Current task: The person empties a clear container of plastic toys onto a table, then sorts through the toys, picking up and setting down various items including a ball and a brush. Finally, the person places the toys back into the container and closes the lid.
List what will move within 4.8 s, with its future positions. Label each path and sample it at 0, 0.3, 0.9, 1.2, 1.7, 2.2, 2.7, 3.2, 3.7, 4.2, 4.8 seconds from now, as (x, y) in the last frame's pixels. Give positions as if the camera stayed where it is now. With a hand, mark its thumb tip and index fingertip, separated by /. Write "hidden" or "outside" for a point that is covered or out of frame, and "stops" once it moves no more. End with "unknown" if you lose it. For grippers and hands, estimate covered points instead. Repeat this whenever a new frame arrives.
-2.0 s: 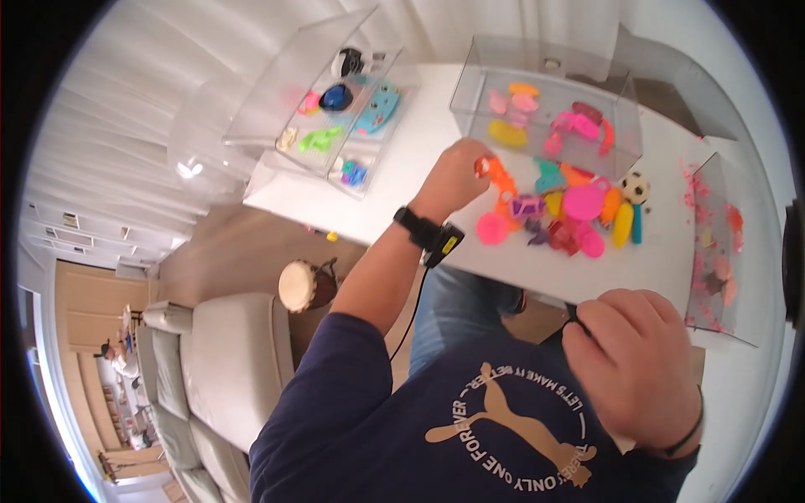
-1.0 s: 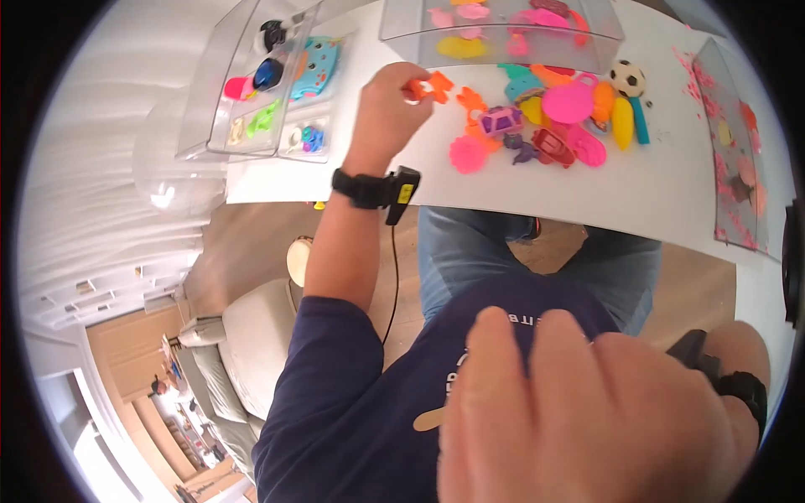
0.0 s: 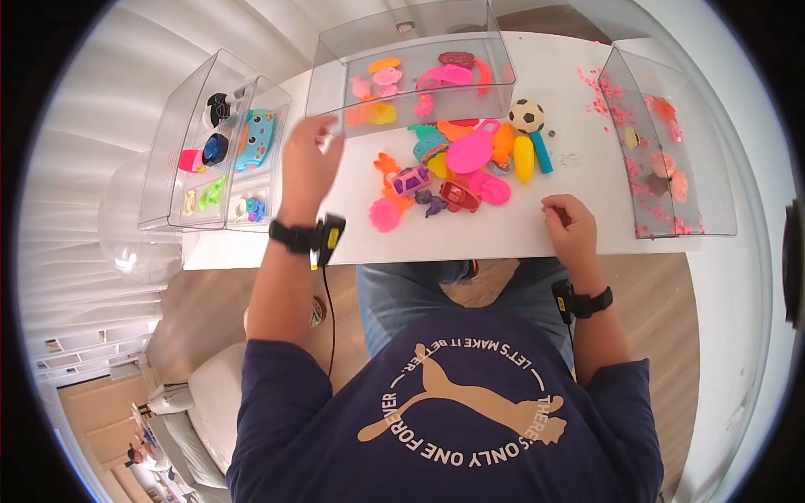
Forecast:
pink round scalloped toy: (385, 215) (385, 214) (363, 209) (332, 173) (369, 126) (404, 88) stops
pink hairbrush: (470, 151) (470, 151) (470, 151) (470, 151) (470, 151) (470, 151) (469, 154) (461, 149) (462, 47) (469, 82) (469, 82)
left hand: (342, 138)/(334, 121) (392, 223)/(377, 192) (368, 213)/(368, 195) (333, 164)/(338, 149) (331, 99)/(326, 82) (338, 209)/(331, 202) (352, 202)/(342, 195) (353, 205)/(344, 197) (352, 205)/(344, 196) stops
right hand: (548, 210)/(545, 202) (545, 209)/(543, 203) (543, 211)/(542, 205) (544, 212)/(544, 207) (544, 214)/(545, 207) (547, 199)/(547, 187) (486, 160)/(474, 145) (475, 141)/(472, 139) (471, 45)/(465, 49) (478, 40)/(477, 44) (411, 110)/(422, 101)

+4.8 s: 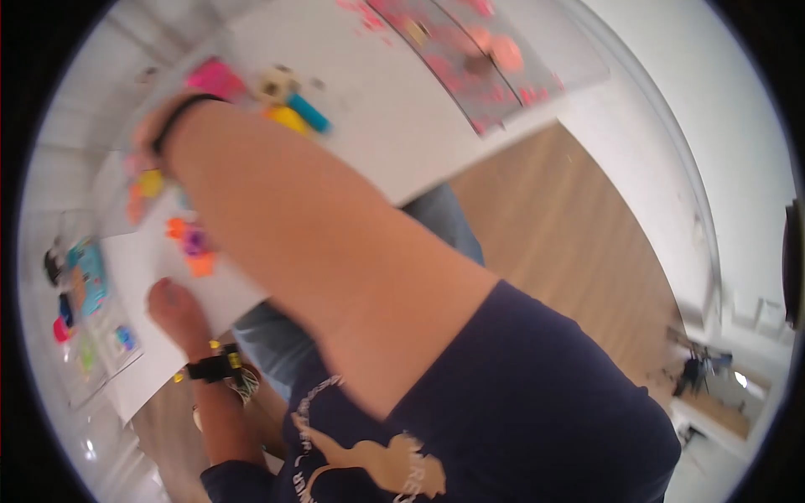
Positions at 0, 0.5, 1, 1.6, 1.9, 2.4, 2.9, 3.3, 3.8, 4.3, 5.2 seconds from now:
purple toy car: (194, 240) (194, 240) (194, 240) (194, 240) (194, 240) (194, 240) (179, 234) (87, 237) (85, 217) stops
orange rabbit-shaped toy: (176, 229) (176, 229) (176, 229) (176, 229) (176, 229) (176, 229) (176, 229) (176, 229) (176, 229) (174, 223) (120, 234)
left hand: (174, 287)/(166, 280) (176, 266)/(170, 268) (150, 295)/(141, 284) (166, 285)/(156, 276) (167, 286)/(157, 277) (175, 278)/(156, 265) (193, 246)/(176, 225) (113, 233)/(96, 212) (97, 208)/(82, 195) (184, 228)/(157, 221) (119, 251)/(104, 227)
right hand: (148, 162)/(162, 141) (129, 144)/(143, 131) (125, 145)/(138, 131) (124, 144)/(134, 120) (241, 84)/(243, 67) (310, 178)/(306, 165) (305, 189)/(302, 178) (303, 190)/(301, 182) stops

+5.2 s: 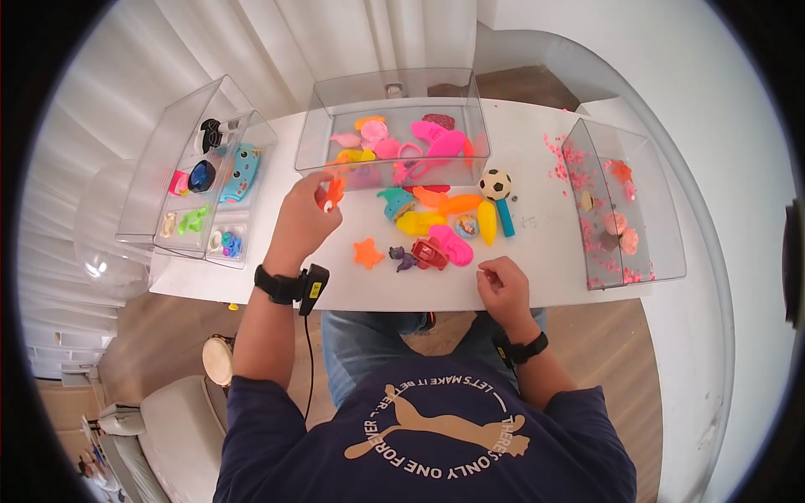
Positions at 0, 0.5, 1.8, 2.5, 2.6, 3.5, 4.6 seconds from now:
orange rabbit-shaped toy: (332, 194) hidden (385, 149) stops
orange star toy: (367, 253) (367, 253) (348, 165) (364, 127) stops
teal and yellow toy: (400, 206) (400, 206) (400, 206) (400, 200) (401, 200) (345, 132) (352, 151)
left hand: (332, 207)/(329, 179) (354, 188)/(347, 156) (353, 174)/(347, 143) (405, 211)/(389, 197) (405, 212)/(389, 200) (344, 143)/(331, 133) (383, 212)/(388, 195)

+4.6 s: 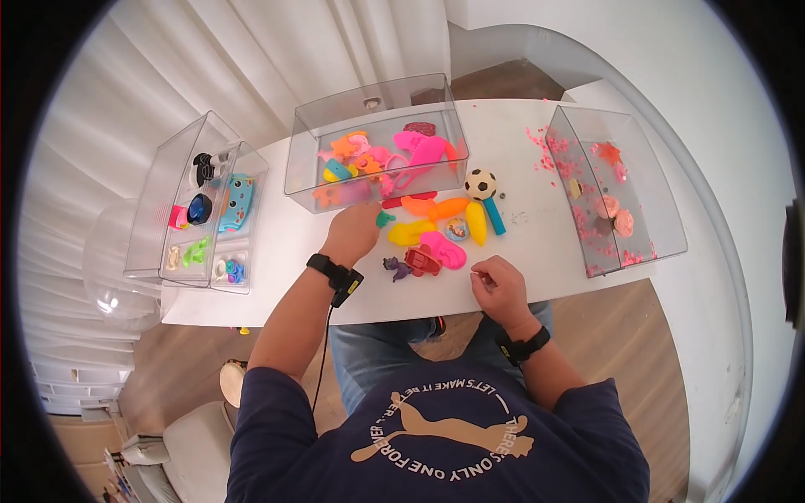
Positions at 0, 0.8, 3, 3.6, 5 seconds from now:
small green toy: (384, 219) (353, 241) (391, 157) stops
red toy knife: (410, 199) (410, 199) (375, 230) (343, 228) (398, 158)
dark purple figurine: (396, 268) (396, 268) (396, 268) (396, 268) (368, 266)
left hand: (374, 226)/(377, 208) (343, 247)/(344, 235) (358, 242)/(354, 236) (327, 245)/(325, 240) (372, 270)/(371, 257)

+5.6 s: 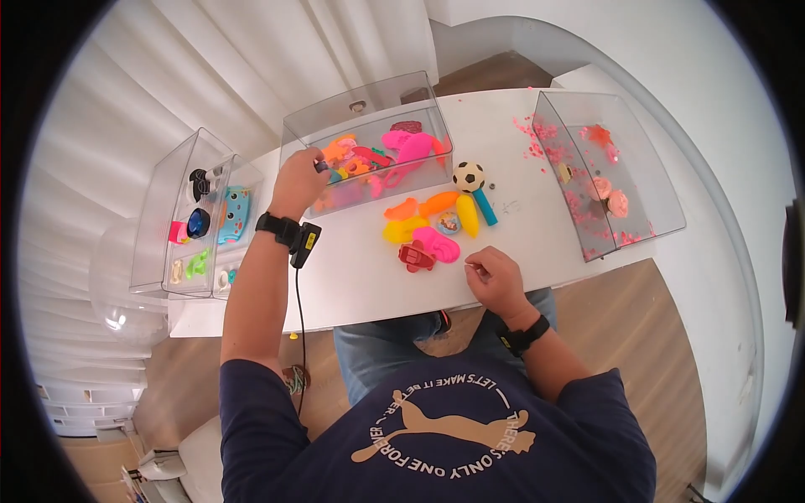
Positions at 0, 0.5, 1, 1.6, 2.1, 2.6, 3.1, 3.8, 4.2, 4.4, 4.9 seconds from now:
yellow toy scoop: (404, 229) (404, 229) (405, 229) (343, 168) (368, 162) stops
orange curved toy food: (401, 210) (401, 210) (401, 210) (401, 210) (401, 210) (402, 211) (364, 185) hidden hidden hidden hidden
red toy car: (416, 257) (416, 257) (416, 257) (416, 257) (416, 257) (416, 257) (416, 257) (417, 257) (411, 259) (399, 259) (318, 150)
left hand: (325, 169)/(319, 160) (385, 226)/(373, 218) (394, 236)/(380, 235) (322, 177)/(320, 177) (357, 204)/(356, 197) (387, 223)/(389, 210) (356, 206)/(351, 193) (423, 267)/(416, 236) (411, 271)/(402, 251) (403, 270)/(394, 259) (327, 170)/(321, 156)

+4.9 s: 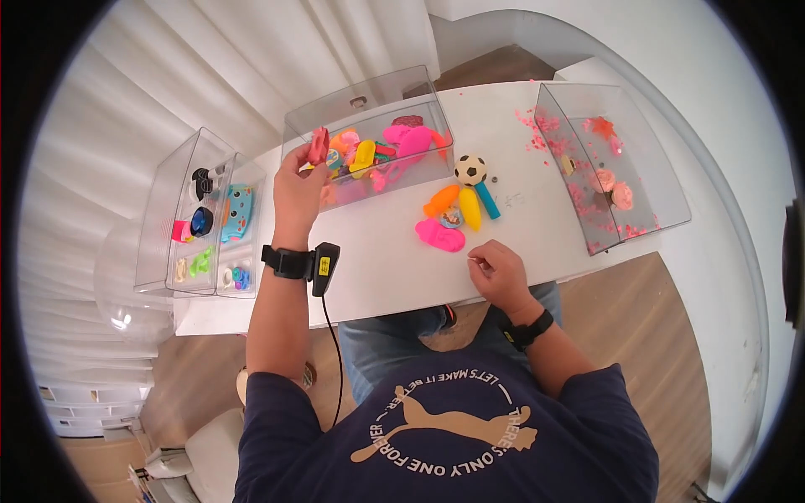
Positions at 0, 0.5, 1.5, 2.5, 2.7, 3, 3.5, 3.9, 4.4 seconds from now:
red toy car: (318, 146) (347, 155) stops
orange toy carrot: (441, 200) (441, 200) (382, 157) (374, 122) stops
pink toy slipper: (440, 235) (440, 235) (440, 235) (444, 238) (441, 238) (420, 212) (386, 132) stops
left hand: (327, 166)/(321, 152) (420, 218)/(412, 202) (373, 177)/(365, 166) (426, 248)/(435, 228) (423, 247)/(429, 236) (407, 223)/(409, 221) (384, 187)/(375, 167) (455, 226)/(450, 204) (442, 222)/(440, 217)

